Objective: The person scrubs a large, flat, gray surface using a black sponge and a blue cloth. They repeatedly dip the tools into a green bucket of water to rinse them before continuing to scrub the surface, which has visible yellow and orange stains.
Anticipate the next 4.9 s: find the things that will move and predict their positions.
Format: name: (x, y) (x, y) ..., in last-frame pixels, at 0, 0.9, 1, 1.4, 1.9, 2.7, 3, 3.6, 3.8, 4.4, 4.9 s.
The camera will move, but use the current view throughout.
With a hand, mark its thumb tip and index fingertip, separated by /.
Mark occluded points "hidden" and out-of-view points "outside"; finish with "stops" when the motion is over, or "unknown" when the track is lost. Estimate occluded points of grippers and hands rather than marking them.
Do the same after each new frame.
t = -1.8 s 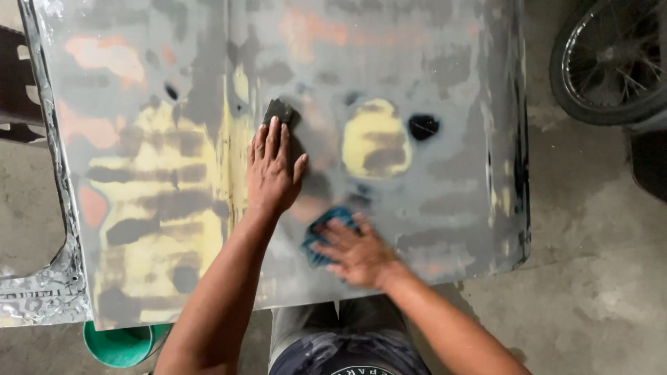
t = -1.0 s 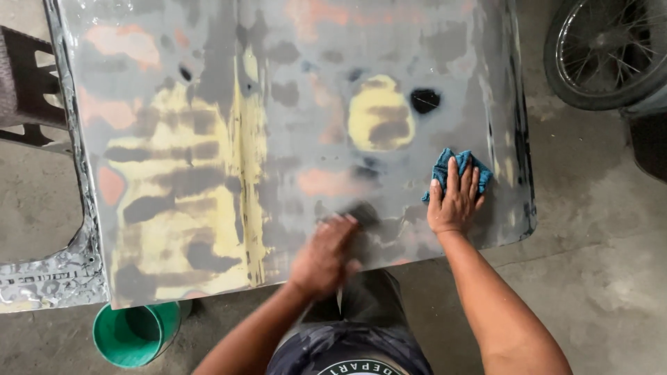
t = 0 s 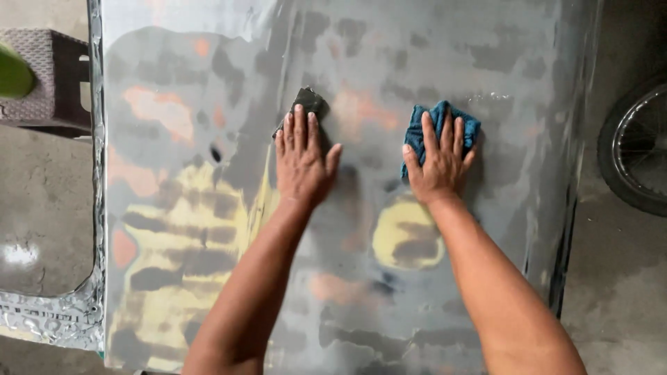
black sanding sponge: (304, 109) (365, 97) (397, 153) (311, 175) (234, 214) (223, 262) (206, 314) outside outside outside (154, 323)
blue cloth: (441, 133) (445, 137) (447, 133) (411, 82) (284, 177) (302, 255) (253, 285) outside outside (101, 354) hidden
left hand: (347, 157)/(318, 121) (390, 147)/(361, 101) (402, 211)/(394, 162) (342, 224)/(318, 185) (283, 246)/(245, 221) (235, 297)/(227, 273) (217, 341)/(204, 318) outside outside outside (157, 325)/(152, 325)
right hand: (405, 147)/(426, 113) (422, 153)/(433, 116) (424, 153)/(432, 117) (373, 107)/(387, 66) (281, 216)/(260, 185) (295, 296)/(281, 266) (244, 310)/(231, 295) outside outside (108, 332)/(96, 328) (153, 314)/(141, 313)

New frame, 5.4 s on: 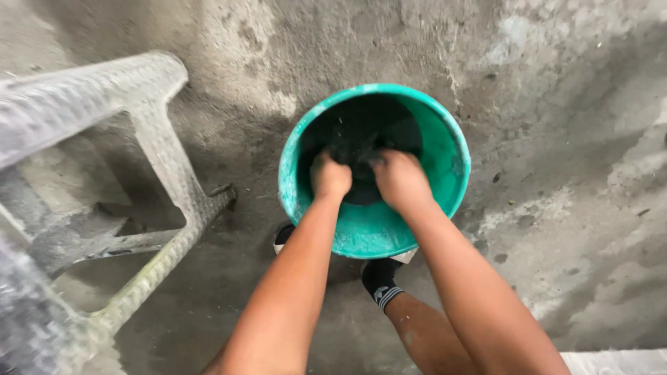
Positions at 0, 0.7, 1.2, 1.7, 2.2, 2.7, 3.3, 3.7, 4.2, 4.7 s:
black sanding sponge: (340, 153) (340, 145) (370, 182) (340, 157) (338, 150) (378, 256) hidden hidden outside outside
blue cloth: hidden (392, 137) (382, 202) (386, 142) (380, 154) (410, 307) outside hidden outside outside
left hand: (346, 161)/(340, 157) (335, 162)/(329, 140) (367, 225)/(360, 193) (336, 171)/(328, 146) (336, 158)/(332, 143) (389, 309)/(377, 259) unknown
right hand: (376, 162)/(379, 161) (379, 155)/(379, 142) (392, 197)/(395, 173) (393, 133)/(402, 124) (380, 162)/(379, 146) (468, 360)/(484, 277) unknown

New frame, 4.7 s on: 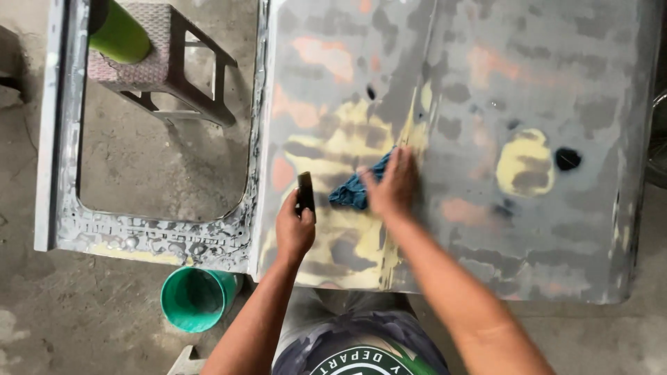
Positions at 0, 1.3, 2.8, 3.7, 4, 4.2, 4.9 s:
black sanding sponge: (305, 196) (289, 143) (344, 107) (384, 68) (369, 23) (402, 102) (379, 14)
blue cloth: (363, 185) (372, 22) (475, 85) (471, 76) stops
left hand: (305, 209)/(297, 189) (287, 154)/(277, 136) (331, 130)/(339, 109) (399, 113)/(387, 69) (400, 58)/(377, 22) (413, 139)/(411, 98) (412, 54)/(395, 18)
right hand: (365, 168)/(400, 145) (331, 44)/(339, 9) (434, 95)/(457, 70) (432, 86)/(462, 61) (434, 88)/(458, 68) stops

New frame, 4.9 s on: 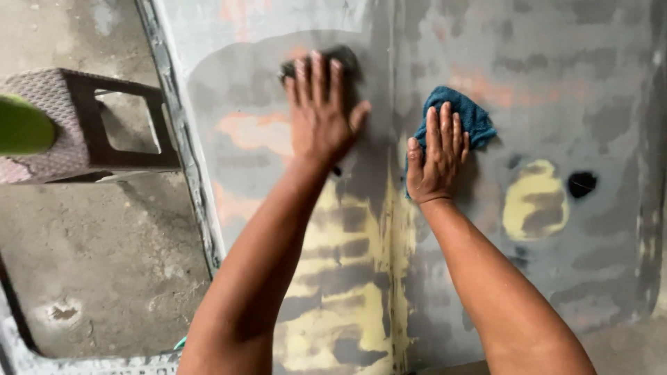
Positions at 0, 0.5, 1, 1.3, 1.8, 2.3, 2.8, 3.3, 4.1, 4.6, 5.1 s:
black sanding sponge: (318, 66) (298, 147) (292, 207) (258, 261) (261, 274) (266, 190) (338, 164) (406, 181) (487, 206) (494, 203) (521, 282)
blue cloth: (455, 123) (454, 122) (446, 120) (275, 72) (345, 169) (349, 245) (482, 167) (481, 151) (581, 142) (586, 143) (587, 142)
left hand: (373, 109)/(340, 64) (335, 188)/(304, 145) (333, 248)/(305, 204) (298, 287)/(264, 257) (298, 308)/(273, 271) (306, 223)/(280, 186) (380, 200)/(352, 159) (443, 217)/(422, 178) (500, 247)/(503, 209) (519, 248)/(510, 206) (539, 340)/(538, 291)
right hand: (410, 140)/(434, 107) (407, 138)/(434, 105) (400, 130)/(446, 94) (254, 111)/(247, 64) (342, 218)/(327, 184) (352, 288)/(337, 259) (442, 185)/(463, 155) (459, 192)/(462, 159) (541, 168)/(559, 136) (552, 168)/(561, 138) (549, 171)/(562, 138)

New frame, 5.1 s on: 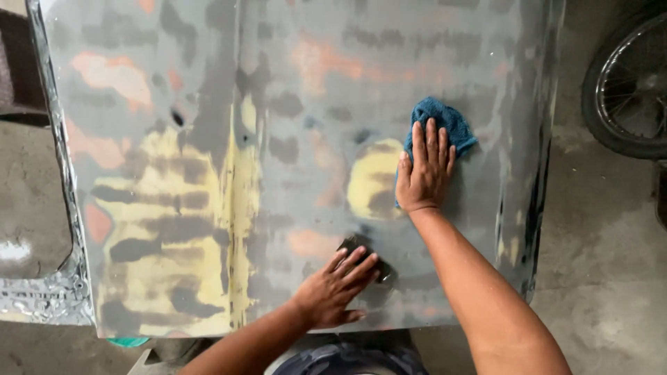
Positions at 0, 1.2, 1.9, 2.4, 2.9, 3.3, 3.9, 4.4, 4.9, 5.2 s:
black sanding sponge: (364, 261) (282, 288) (374, 289) (449, 292) (428, 285) (426, 256) (419, 156) (463, 30) outside outside
blue cloth: (439, 129) (461, 236) (477, 257) (478, 239) (450, 229) (430, 148) outside outside outside outside
left hand: (365, 319)/(376, 272) (316, 318)/(294, 284) (405, 320)/(392, 286) (486, 308)/(453, 285) (472, 284)/(431, 275) (465, 238)/(422, 248) (453, 114)/(419, 137) (532, 29)/(486, 11) outside outside
right hand: (403, 154)/(418, 122) (428, 252)/(441, 226) (456, 288)/(460, 261) (475, 282)/(461, 262) (460, 270)/(436, 255) (449, 189)/(423, 171) (483, 6)/outside outside outside outside

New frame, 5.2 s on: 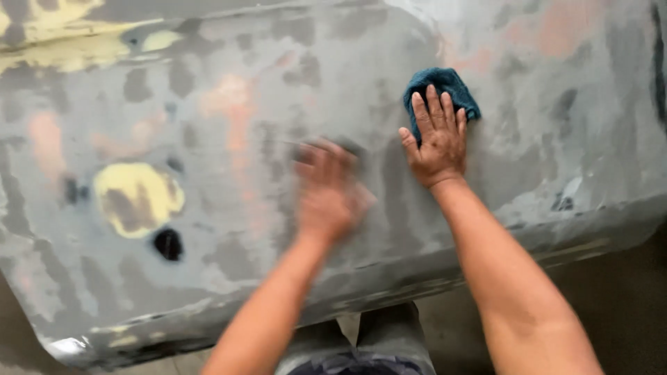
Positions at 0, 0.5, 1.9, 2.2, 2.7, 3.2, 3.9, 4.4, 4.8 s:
black sanding sponge: (328, 154) (412, 153) (261, 165) (242, 162) (310, 96) (361, 50) (415, 169) (370, 118) (387, 169)
blue cloth: (440, 99) (526, 52) (441, 32) (418, 161) (547, 89) (550, 87) (546, 87) (543, 89) (537, 94)
left hand: (363, 193)/(343, 149) (436, 194)/(416, 145) (310, 174)/(271, 155) (297, 163)/(253, 147) (359, 106)/(317, 84) (410, 71)/(370, 38) (426, 218)/(430, 173) (397, 153)/(385, 112) (431, 216)/(417, 170)
right hand: (404, 125)/(420, 89) (479, 71)/(507, 33) (402, 89)/(408, 46) (428, 199)/(409, 178) (495, 115)/(525, 82) (502, 112)/(530, 81) (498, 112)/(527, 79) (498, 111)/(526, 80) (485, 114)/(518, 83)

